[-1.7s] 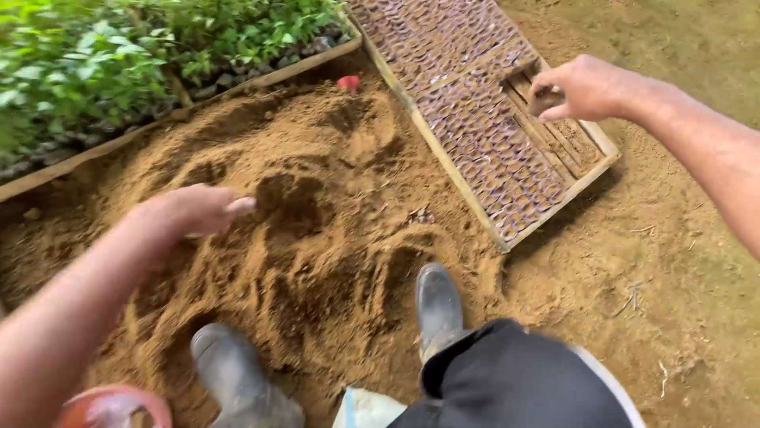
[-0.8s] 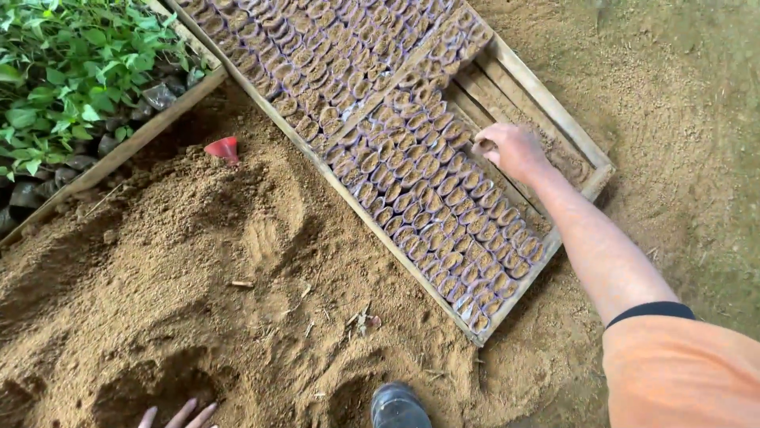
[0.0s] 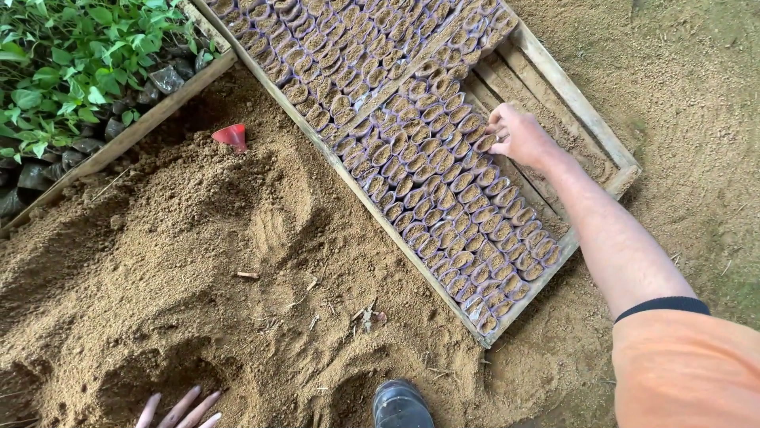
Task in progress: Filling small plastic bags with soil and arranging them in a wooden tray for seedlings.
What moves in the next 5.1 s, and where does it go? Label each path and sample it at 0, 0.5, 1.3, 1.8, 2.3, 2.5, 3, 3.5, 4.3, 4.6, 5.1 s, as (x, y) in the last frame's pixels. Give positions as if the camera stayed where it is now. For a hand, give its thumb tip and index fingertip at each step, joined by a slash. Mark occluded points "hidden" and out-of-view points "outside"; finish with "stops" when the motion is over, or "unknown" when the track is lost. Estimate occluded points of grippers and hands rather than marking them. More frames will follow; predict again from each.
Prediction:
small soil-filled plastic bag: (486, 141) (483, 142) (481, 143) (471, 152) (471, 152) (471, 152) hidden hidden hidden hidden hidden
left hand: (162, 413)/(196, 389) (150, 409)/(186, 384) outside/(207, 393) outside/(219, 406) outside/(220, 425) outside/(207, 423) outside outside outside outside outside
right hand: (488, 149)/(488, 129) (490, 150)/(487, 130) (488, 151)/(483, 129) (505, 143)/(498, 124) (285, 355)/(297, 359) outside outside outside outside outside outside

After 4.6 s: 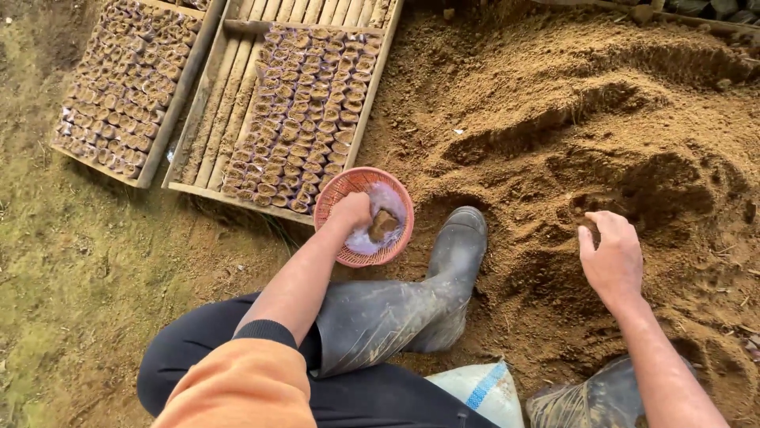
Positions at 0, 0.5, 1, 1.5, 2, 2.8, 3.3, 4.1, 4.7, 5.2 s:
small clear plastic bag: hidden hidden (350, 211) (418, 189) (712, 200) (696, 219) (663, 224) (668, 223) (651, 226) (637, 230)
left hand: (365, 219)/(363, 218) (353, 216)/(356, 218) (355, 208)/(354, 211) (420, 186)/(417, 192) (713, 202)/(699, 205) (664, 188)/(670, 191) (657, 218)/(658, 189) (653, 183)/(656, 181) (661, 210)/(648, 187) (657, 238)/(652, 206)
right hand: (583, 228)/(588, 216) (582, 234)/(589, 220) (582, 233)/(588, 221) (594, 222)/(598, 213) (721, 212)/(708, 207) (702, 231)/(691, 231) (670, 227)/(668, 233) (673, 231)/(672, 234) (659, 234)/(655, 236) (632, 242)/(630, 231)

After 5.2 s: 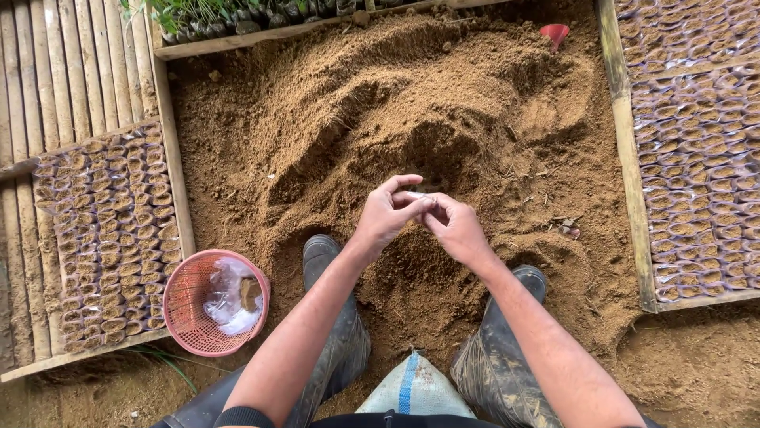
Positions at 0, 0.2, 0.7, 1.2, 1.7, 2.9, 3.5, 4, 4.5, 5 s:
small clear plastic bag: (418, 201) (411, 204) (366, 182) (403, 225) (397, 215) (410, 221) stops
left hand: (429, 203)/(419, 177) (410, 192)/(402, 164) (364, 170)/(352, 137) (404, 235)/(414, 225) (411, 240)/(408, 237) (405, 240)/(411, 236) (406, 242)/(410, 239) (405, 241)/(408, 238) (407, 242)/(408, 239) (409, 247)/(409, 242)
right hand: (420, 213)/(417, 203) (427, 233)/(429, 201) (411, 241)/(420, 199) (432, 218)/(430, 203) (408, 228)/(389, 206) (423, 230)/(413, 212) (428, 228)/(419, 212) (433, 218)/(426, 208) (432, 213)/(411, 211) (407, 196)/(409, 193)

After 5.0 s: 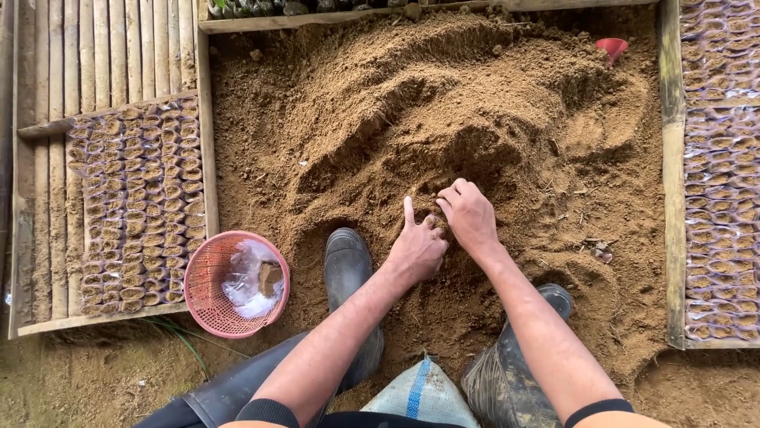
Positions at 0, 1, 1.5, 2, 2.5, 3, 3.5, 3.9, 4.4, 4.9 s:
right hand: (439, 200)/(441, 197) (484, 196)/(478, 196) (474, 202)/(470, 193) (469, 199)/(468, 194) (470, 198)/(477, 196) (463, 206)/(468, 203) (466, 201)/(463, 208) (471, 197)/(476, 226) (472, 203)/(464, 208) (466, 205)/(468, 224)

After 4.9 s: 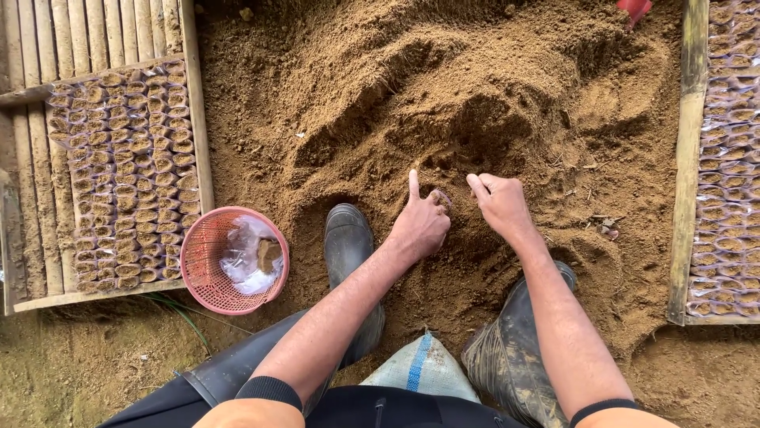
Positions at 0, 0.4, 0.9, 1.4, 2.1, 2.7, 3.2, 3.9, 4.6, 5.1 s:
right hand: (472, 178)/(473, 197) (460, 202)/(456, 181) (468, 191)/(464, 183) (467, 205)/(448, 197) (463, 211)/(456, 198) (476, 204)/(470, 185) (459, 197)/(451, 188) (460, 215)/(449, 210) (465, 203)/(458, 197) (468, 214)/(452, 207)

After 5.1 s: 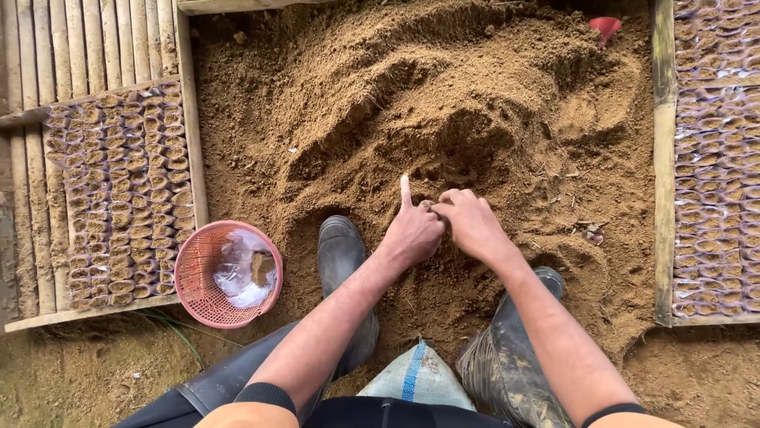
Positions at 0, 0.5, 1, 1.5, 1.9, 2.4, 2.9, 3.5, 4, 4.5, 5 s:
small clear plastic bag: (433, 210) (433, 213) (431, 211) (431, 212) (432, 212) (431, 212) (431, 212) (445, 185) (443, 211) (437, 203) (439, 209)
left hand: (433, 230)/(428, 229) (433, 238)/(435, 230) (433, 228)/(424, 231) (433, 234)/(435, 227) (432, 234)/(433, 225) (435, 237)/(436, 227) (430, 226)/(435, 219) (422, 155)/(443, 179) (425, 184)/(448, 208) (419, 181)/(449, 195) (418, 189)/(445, 205)
right hand: (457, 224)/(441, 217) (448, 215)/(441, 205) (453, 220)/(435, 219) (454, 200)/(445, 186) (433, 200)/(431, 198) (481, 181)/(474, 177) (442, 216)/(436, 210) (460, 192)/(452, 186) (482, 213)/(474, 203) (460, 208)/(439, 193) (459, 222)/(436, 209)

